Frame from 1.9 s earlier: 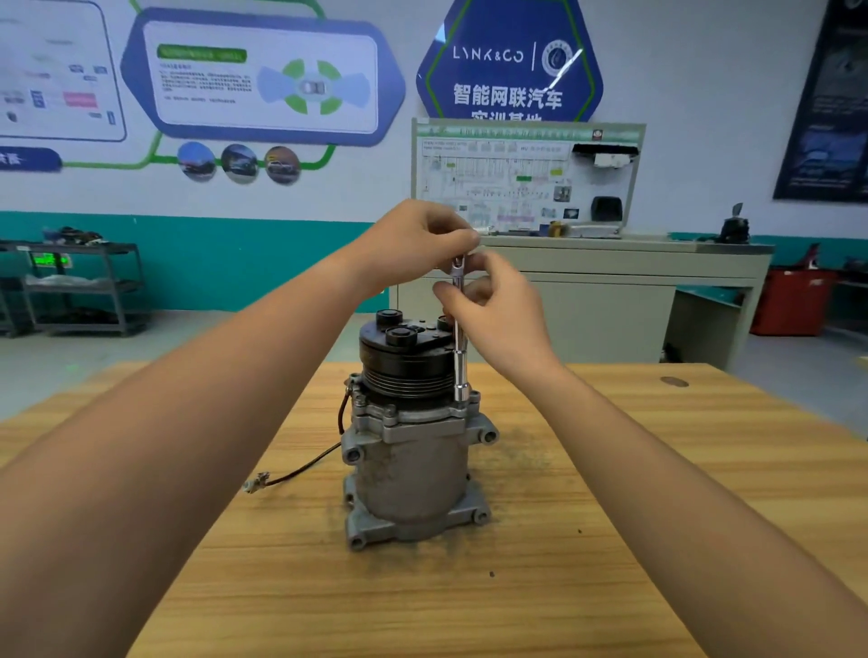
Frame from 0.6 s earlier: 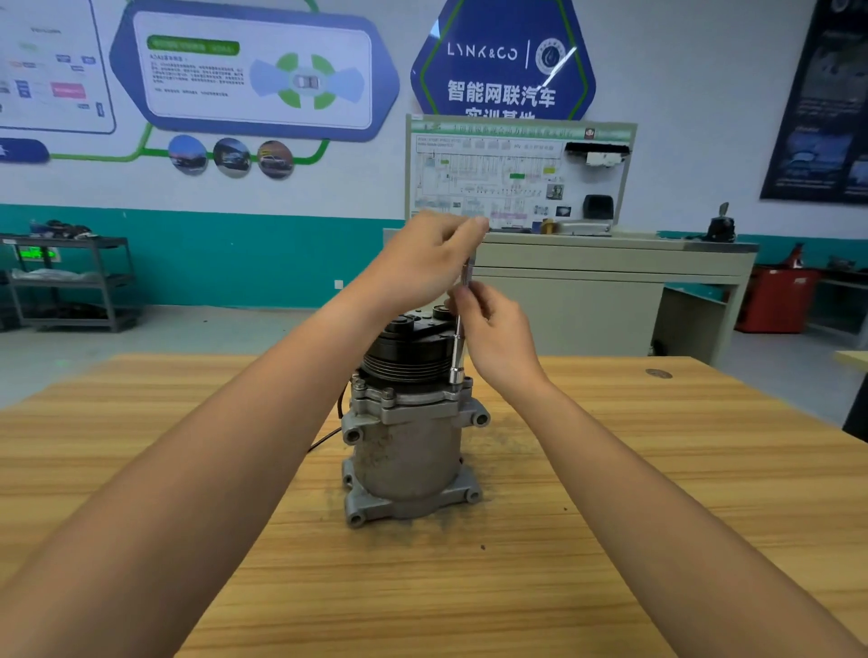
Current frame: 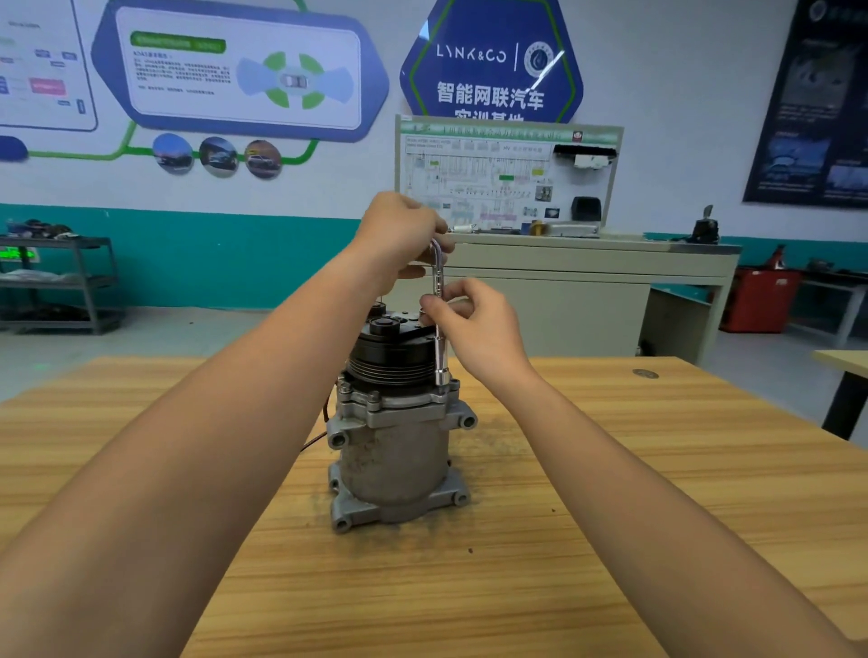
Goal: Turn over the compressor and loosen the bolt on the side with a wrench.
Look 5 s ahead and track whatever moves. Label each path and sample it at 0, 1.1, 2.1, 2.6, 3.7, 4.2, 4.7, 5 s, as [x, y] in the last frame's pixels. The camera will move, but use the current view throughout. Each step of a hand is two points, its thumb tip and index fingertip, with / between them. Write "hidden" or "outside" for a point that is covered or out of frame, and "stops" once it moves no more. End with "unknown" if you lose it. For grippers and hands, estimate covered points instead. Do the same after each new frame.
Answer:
L-shaped chrome socket wrench: [439, 309] [443, 323] [435, 302] [457, 298] [493, 291] [397, 311] [376, 315] [377, 315]
small steel bolt: [442, 389] [442, 389] [442, 389] [442, 389] [372, 286] [123, 486] [113, 492] [115, 497]
left hand: [431, 217]/[450, 225] [456, 230]/[473, 218] [471, 231]/[477, 236] [410, 219]/[411, 209] [373, 284]/[380, 270] [116, 497]/[127, 484] [111, 494]/[112, 487] [110, 498]/[122, 490]
right hand: [424, 293]/[432, 299] [429, 300]/[429, 327] [411, 317]/[418, 326] [438, 311]/[447, 296] [465, 298]/[470, 295] [374, 314]/[378, 312] [354, 317]/[366, 316] [354, 318]/[371, 325]

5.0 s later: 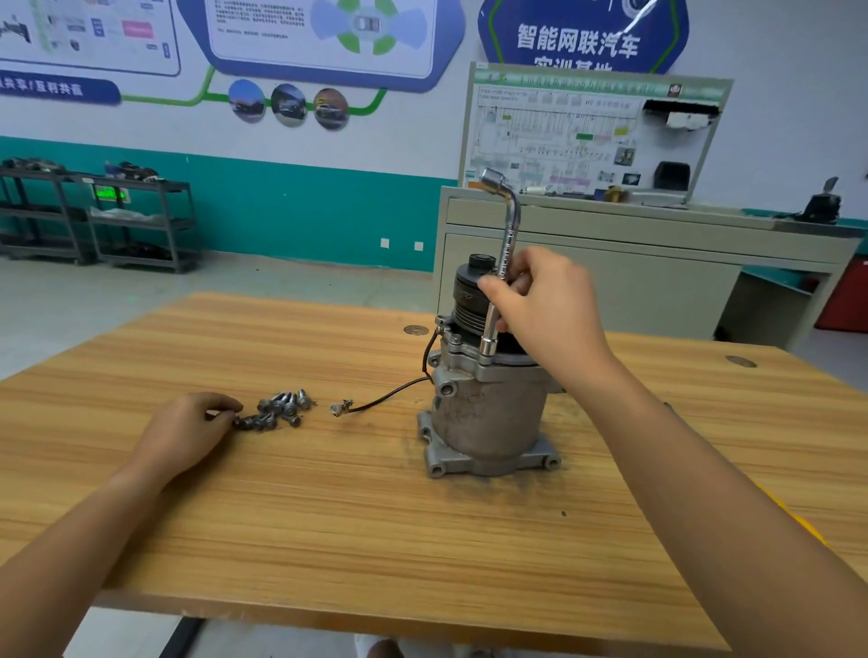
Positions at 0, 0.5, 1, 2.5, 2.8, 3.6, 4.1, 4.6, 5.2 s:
L-shaped chrome socket wrench: [502, 266] [501, 264] [497, 264] [486, 273] [504, 263] [493, 289] [505, 262] [492, 262] [498, 253]
left hand: [225, 418]/[233, 412] [513, 140]/[552, 153] [518, 183]/[542, 189] [515, 175]/[532, 177] [514, 165]/[542, 167] [553, 167]/[573, 145] [530, 162]/[547, 172] [559, 158]/[565, 176] [513, 161]/[521, 184]
right hand: [477, 267]/[493, 276] [477, 266]/[495, 293] [487, 235]/[510, 258] [482, 246]/[487, 260] [497, 235]/[495, 256] [483, 237]/[486, 248] [494, 233]/[500, 256] [476, 243]/[488, 256] [472, 235]/[473, 245]

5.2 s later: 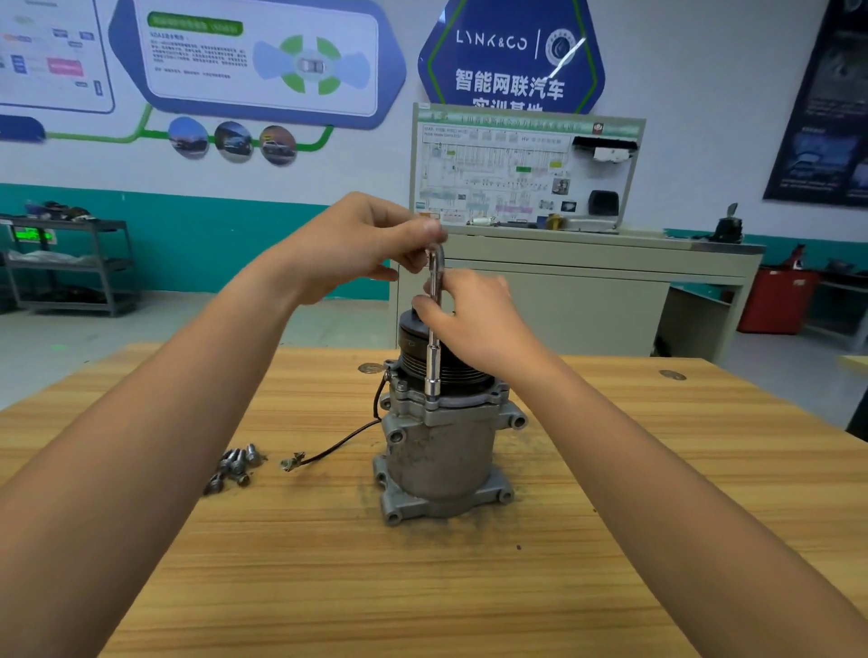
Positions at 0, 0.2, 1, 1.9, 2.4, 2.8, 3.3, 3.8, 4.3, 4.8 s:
left hand: [441, 225]/[450, 243] [486, 219]/[464, 244] [446, 217]/[471, 211] [444, 281]/[439, 291] [445, 297]/[450, 297] [439, 292]/[453, 289] [443, 290]/[454, 294] [436, 285]/[450, 288] [438, 287]/[449, 290] [448, 283]/[444, 284]
right hand: [410, 288]/[413, 296] [409, 296]/[423, 306] [418, 298]/[427, 301] [415, 305]/[412, 313] [419, 310]/[427, 310] [419, 312]/[417, 304] [421, 307]/[420, 307] [418, 304]/[416, 298] [419, 304]/[415, 299] [421, 302]/[425, 294]

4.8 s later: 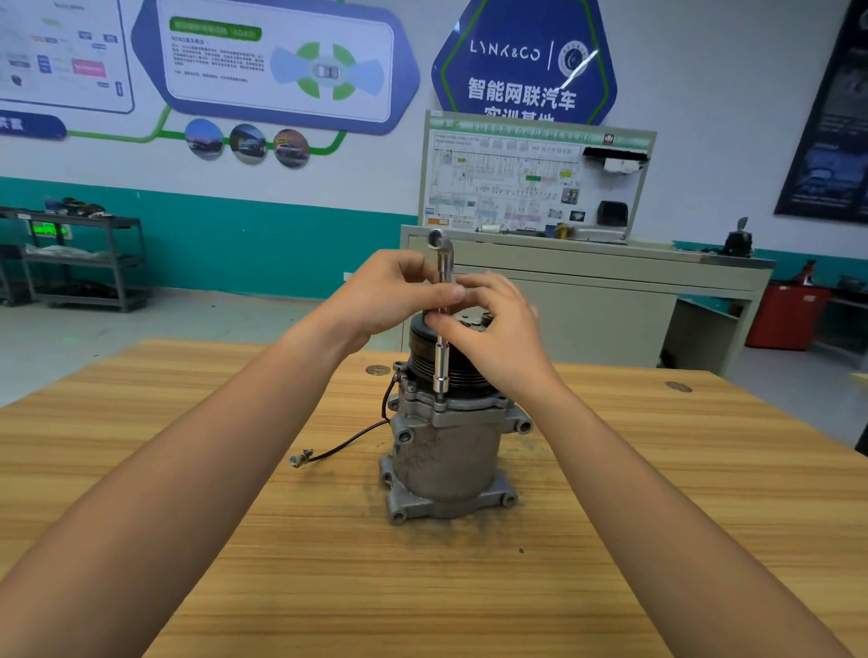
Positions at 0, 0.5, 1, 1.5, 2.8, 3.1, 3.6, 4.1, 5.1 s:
L-shaped chrome socket wrench: [443, 309] [447, 309] [444, 300] [480, 275] [415, 311] stops
small steel bolt: [439, 399] [439, 399] [439, 399] [420, 367] [188, 485] [194, 472] hidden hidden hidden
left hand: [460, 288]/[456, 289] [461, 290]/[463, 287] [419, 365]/[418, 352] [448, 361]/[443, 372] [183, 493]/[188, 485] [200, 476]/[190, 464] [416, 253]/[447, 231] [435, 244]/[429, 248] [426, 269]/[427, 265]
right hand: [433, 306]/[436, 299] [427, 304]/[428, 293] [424, 291]/[423, 295] [472, 248]/[474, 255] [395, 290]/[396, 294] [400, 289]/[403, 296] [407, 293]/[404, 306] [389, 290]/[414, 299] [398, 290]/[417, 318]

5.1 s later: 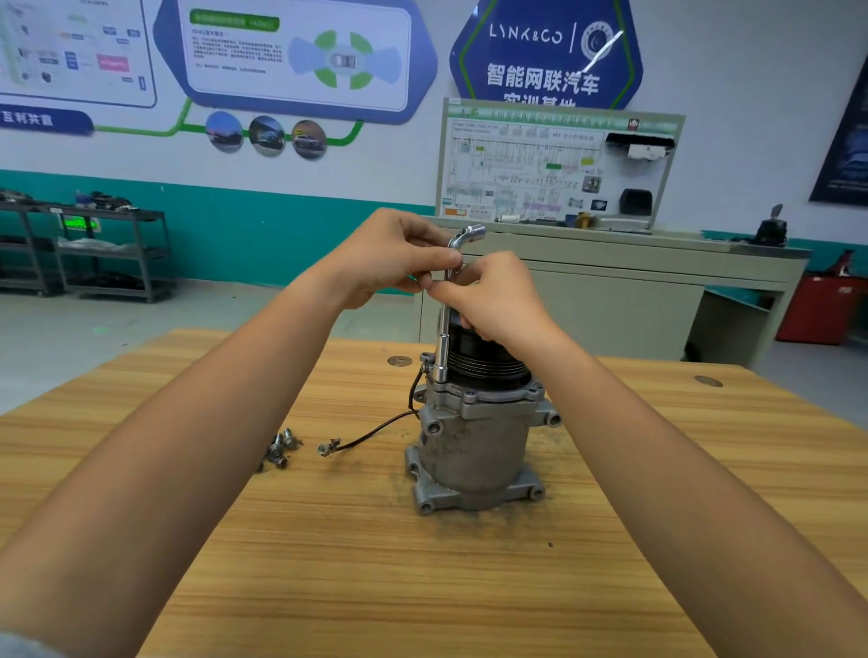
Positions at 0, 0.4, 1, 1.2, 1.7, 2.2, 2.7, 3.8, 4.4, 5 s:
left hand: [457, 258]/[459, 254] [446, 268]/[460, 267] [449, 268]/[453, 274] [457, 265]/[456, 271] [458, 274]/[460, 277] [453, 274]/[468, 275] [454, 274]/[472, 272] [454, 271]/[470, 273] [458, 271]/[451, 274] [454, 267]/[454, 271]

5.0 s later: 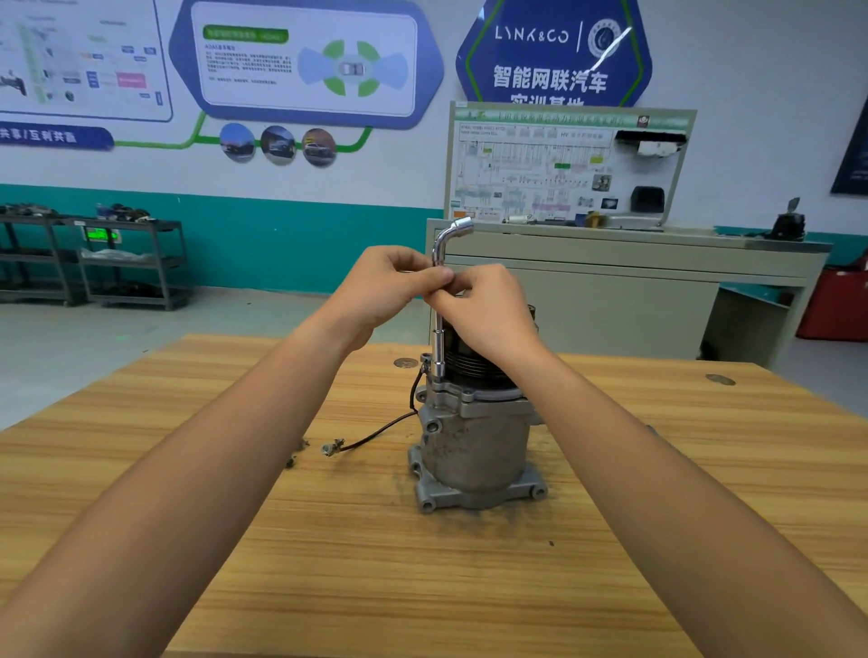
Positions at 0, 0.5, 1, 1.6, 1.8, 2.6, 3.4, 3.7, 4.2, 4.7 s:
left hand: [449, 269]/[448, 273] [449, 269]/[449, 268] [455, 266]/[449, 273] [450, 269]/[465, 272] [461, 272]/[446, 287] [451, 274]/[458, 276] [450, 266]/[465, 259] [442, 273]/[450, 272] [453, 273]/[462, 271] [453, 261]/[464, 266]
right hand: [423, 280]/[433, 311] [424, 286]/[446, 312] [429, 284]/[447, 312] [437, 297]/[430, 305] [426, 300]/[447, 312] [429, 300]/[431, 323] [434, 294]/[430, 312] [424, 277]/[422, 296] [424, 294]/[435, 322] [430, 281]/[431, 305]

